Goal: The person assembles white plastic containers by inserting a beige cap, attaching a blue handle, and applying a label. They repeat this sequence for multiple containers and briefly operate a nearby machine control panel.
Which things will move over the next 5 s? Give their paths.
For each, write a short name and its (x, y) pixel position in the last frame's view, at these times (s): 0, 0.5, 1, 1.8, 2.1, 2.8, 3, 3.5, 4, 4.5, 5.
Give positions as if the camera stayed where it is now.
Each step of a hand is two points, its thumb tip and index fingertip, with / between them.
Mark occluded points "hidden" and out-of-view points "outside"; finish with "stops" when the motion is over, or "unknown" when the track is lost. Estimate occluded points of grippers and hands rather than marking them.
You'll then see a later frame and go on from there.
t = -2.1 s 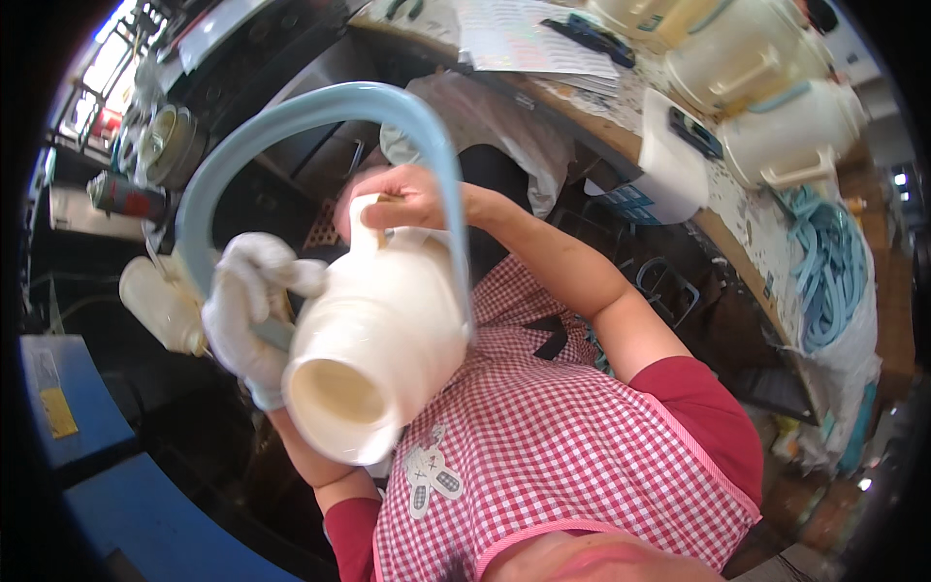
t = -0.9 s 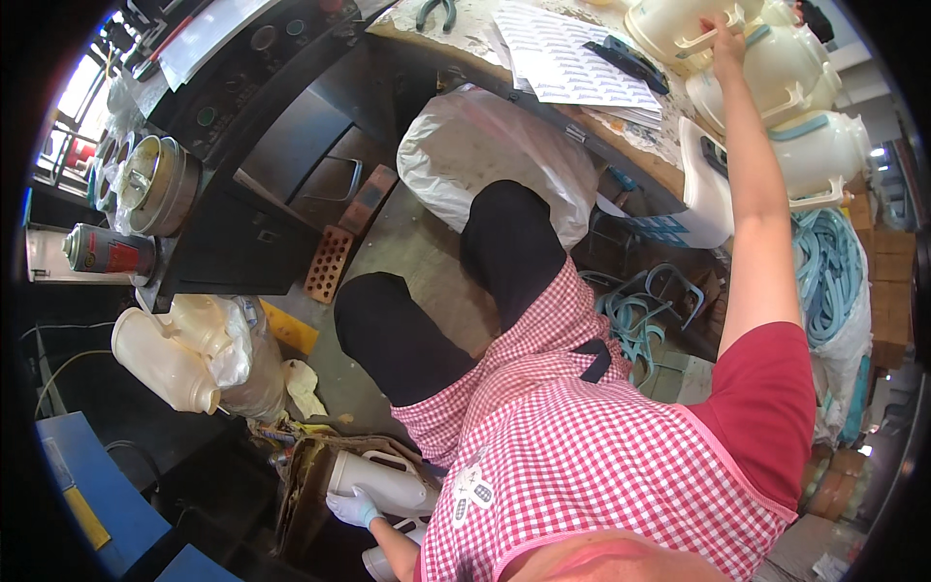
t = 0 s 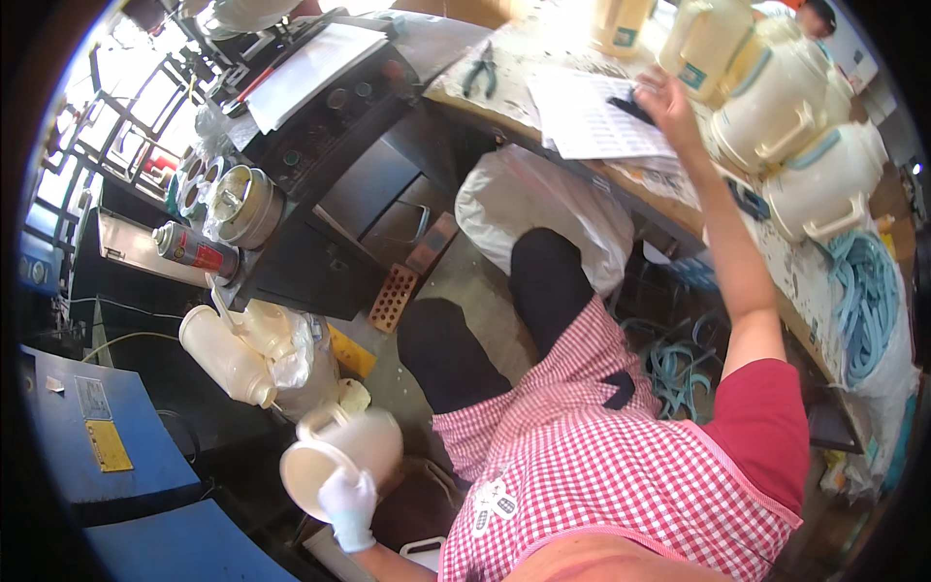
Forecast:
white plastic flask shell: (346, 458) (551, 294) (545, 381) (477, 406) (354, 445) (360, 401) (365, 386) (388, 413) (400, 416) (421, 402) (476, 362)
translucent white sealing ring: hidden hidden hidden hidden hidden hidden hidden (535, 228) (434, 408) hidden hidden
left hand: (368, 477)/(360, 481) (530, 456)/(528, 432) (451, 279)/(489, 243) (408, 418)/(391, 328) (275, 531)/(212, 448) (331, 412)/(272, 391) (364, 393)/(301, 370) (423, 407)/(358, 389) (471, 406)/(419, 374) (449, 404)/(398, 362) (412, 239)/(427, 240)
right hand: (638, 83)/(642, 69) (610, 206)/(556, 211) (509, 296)/(508, 251) outside (504, 217)/(504, 216) (513, 236)/(517, 233) (536, 220)/(541, 218) (533, 239)/(532, 234) (470, 417)/(438, 417) (513, 408)/(489, 402) (704, 269)/(714, 249)

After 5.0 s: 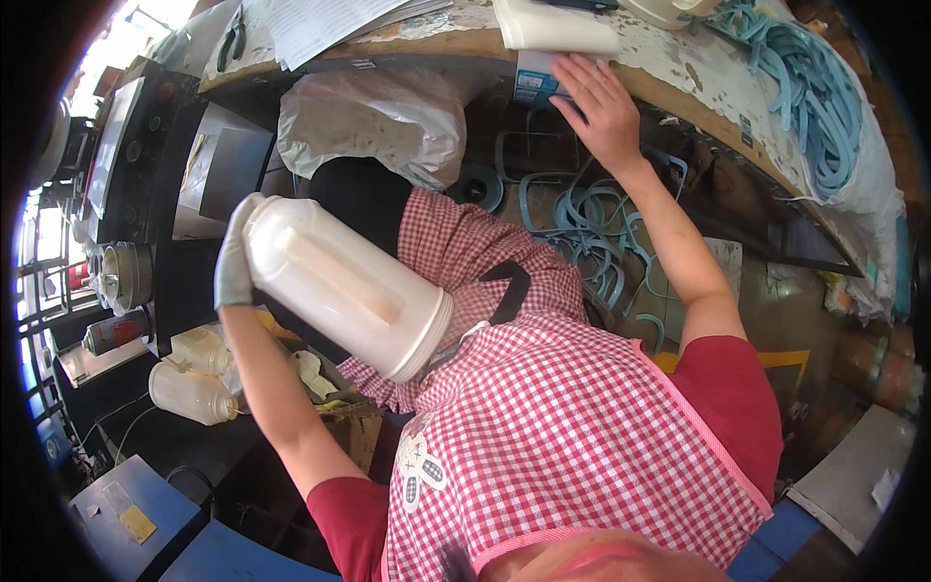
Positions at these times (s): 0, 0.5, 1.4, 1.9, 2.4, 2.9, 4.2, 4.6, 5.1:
white plastic flask shell: (346, 287) (353, 291) (356, 287) (353, 294) (351, 300) (351, 294) (354, 275) (354, 277) (323, 285)
blue barcode label: hidden (569, 82) (594, 99) (453, 296) (409, 306) (401, 308) hidden hidden hidden
slim black utility knife: hidden hidden hidden hidden hidden hidden outside (326, 71) (312, 227)
left hand: (236, 206)/(257, 197) (261, 211)/(272, 203) (279, 212)/(297, 211) (255, 251)/(277, 253) (257, 248)/(275, 232) (260, 249)/(289, 254) (255, 202)/(266, 213) (251, 198)/(259, 208) (281, 281)/(290, 281)
right hand: (561, 96)/(559, 69) (573, 87)/(578, 77) (579, 92)/(589, 97) (462, 290)/(461, 269) (401, 304)/(404, 283) (415, 306)/(420, 301) outside (328, 7)/outside (296, 247)/(317, 230)

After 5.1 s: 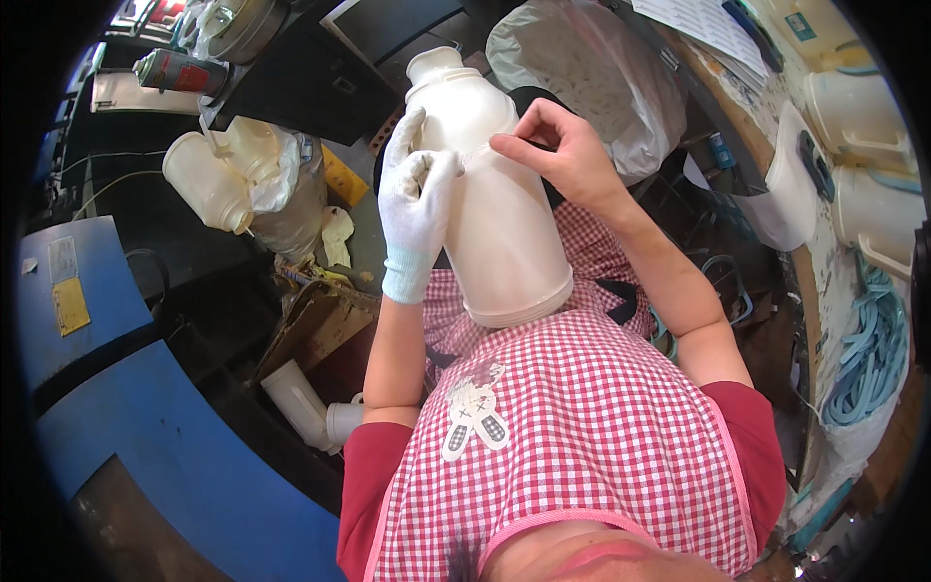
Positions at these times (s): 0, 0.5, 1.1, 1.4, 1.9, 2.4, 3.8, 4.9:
white plastic flask shell: (489, 196) (490, 199) (362, 78) (353, 31) (231, 31) hidden hidden hidden
white plastic flask shell: hidden hidden hidden hidden hidden (597, 112) (567, 164) (526, 184)
slim black utility knife: (535, 143) (595, 103) (732, 35) stops
left hand: (447, 158)/(454, 165) (427, 163)/(409, 168) (213, 93)/(205, 24) (295, 222)/(338, 160) (229, 181)/(298, 133) unknown
right hand: (497, 143)/(521, 143) (570, 103)/(603, 88) (611, 93)/(573, 111) outside unknown

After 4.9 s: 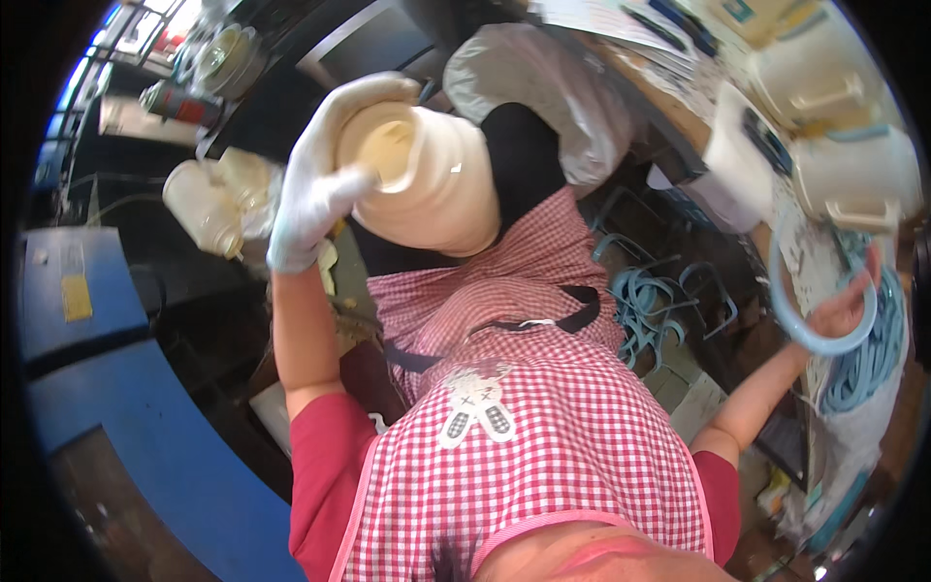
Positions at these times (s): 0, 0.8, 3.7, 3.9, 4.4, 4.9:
white plastic flask shell: (425, 178) (376, 209) (796, 43) (789, 22) (770, 4) outside
white plastic flask shell: (325, 450) (325, 450) (366, 444) (362, 438) (365, 441) (239, 310)
blue plastic carrying handle: (807, 338) (335, 98) hidden hidden hidden hidden
left hand: (382, 160)/(402, 85) (292, 195)/(333, 173) (337, 440)/(331, 444) (340, 435)/(328, 438) (339, 442)/(326, 450) (303, 377)/(290, 370)
right hand: (863, 273)/(869, 248) (414, 70)/(383, 93) outside (783, 17)/(803, 22) (693, 39)/(691, 28) (470, 117)/(456, 130)

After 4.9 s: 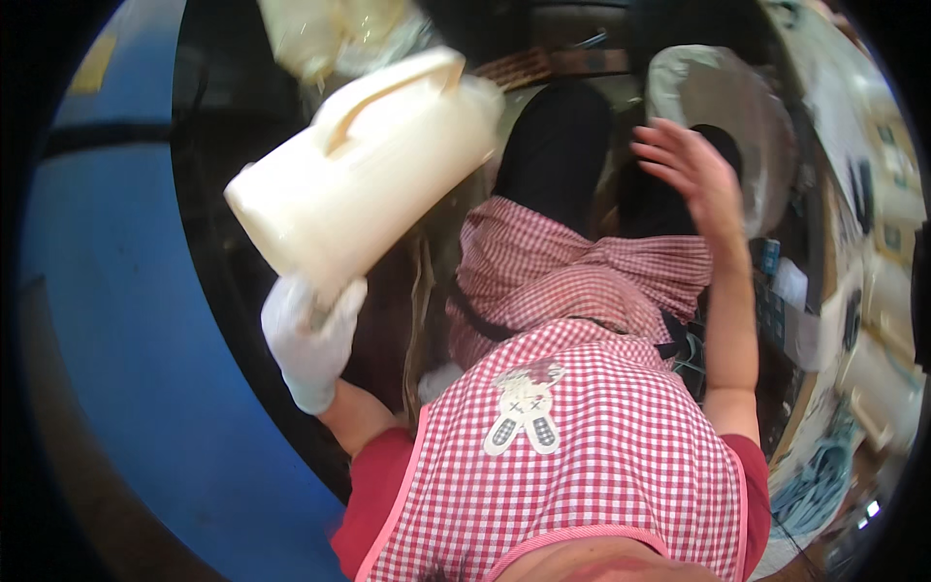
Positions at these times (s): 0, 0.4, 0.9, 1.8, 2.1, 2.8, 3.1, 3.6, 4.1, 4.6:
white plastic flask shell: (364, 175) (676, 203) (680, 199) (699, 169) (469, 60) (528, 76) (596, 109) (585, 116) (631, 120) (578, 169)
translucent white sealing ring: hidden hidden hidden hidden hidden hidden (728, 129) (636, 149) hidden hidden
left hand: (362, 281)/(349, 267) (552, 328)/(556, 313) (687, 206)/(680, 188) (736, 15)/(734, 32) outside (552, 112)/(499, 16) (623, 155)/(621, 56) (643, 189)/(667, 98) (646, 170)/(656, 75) (634, 26)/(639, 48)
right hand: (705, 126)/(668, 117) (843, 156)/(810, 123) (765, 62)/(738, 56) unknown

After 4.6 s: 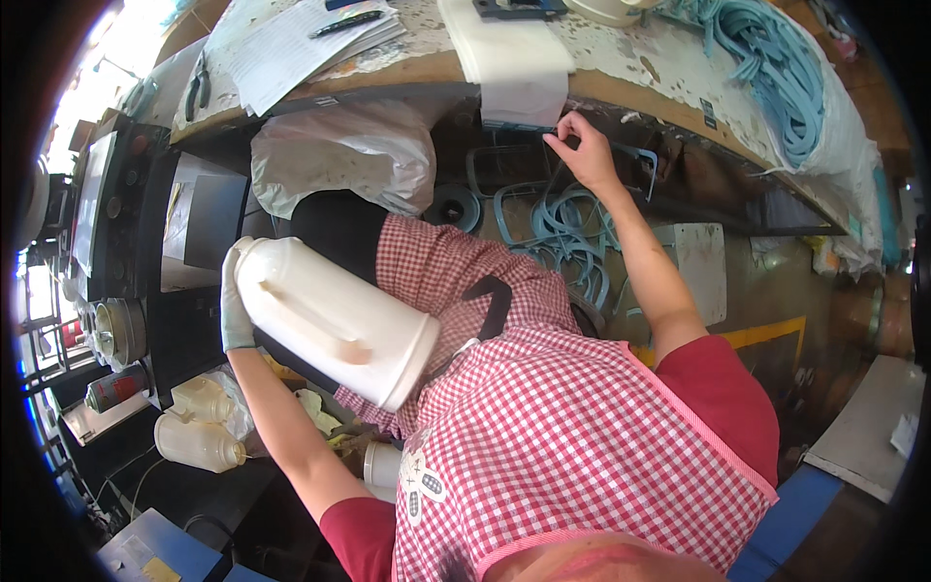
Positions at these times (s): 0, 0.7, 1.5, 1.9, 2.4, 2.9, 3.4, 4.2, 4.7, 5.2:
white plastic flask shell: (335, 320) (329, 317) (335, 336) (338, 335) (336, 324) (313, 318) (336, 318) (314, 319) (323, 311) (283, 326)
blue barcode label: hidden (545, 147) (399, 337) (399, 340) (401, 334) hidden hidden hidden hidden hidden
slim black utility knife: (346, 23) (346, 23) (346, 23) (346, 23) (346, 23) (332, 24) (310, 96) (293, 270) (279, 268) (295, 37)
small clear logo sticker: hidden hidden hidden hidden hidden hidden hidden (285, 302) (283, 308) (282, 358)
left hand: (224, 254)/(248, 242) (222, 269)/(251, 260) (222, 286)/(241, 262) (226, 291)/(262, 295) (204, 300)/(214, 280) (190, 289)/(199, 284) (236, 247)/(250, 260) (276, 316)/(278, 322) (256, 329)/(241, 319) (167, 287)/(173, 283)
right hand: (548, 138)/(563, 133) (548, 164)/(554, 159) (389, 327)/(390, 310) (399, 315)/(395, 291) (400, 61)/(390, 67) (332, 28)/(332, 21) (292, 42)/(306, 30) (288, 289)/(301, 259) (279, 275)/(286, 233) (334, 120)/(354, 120)

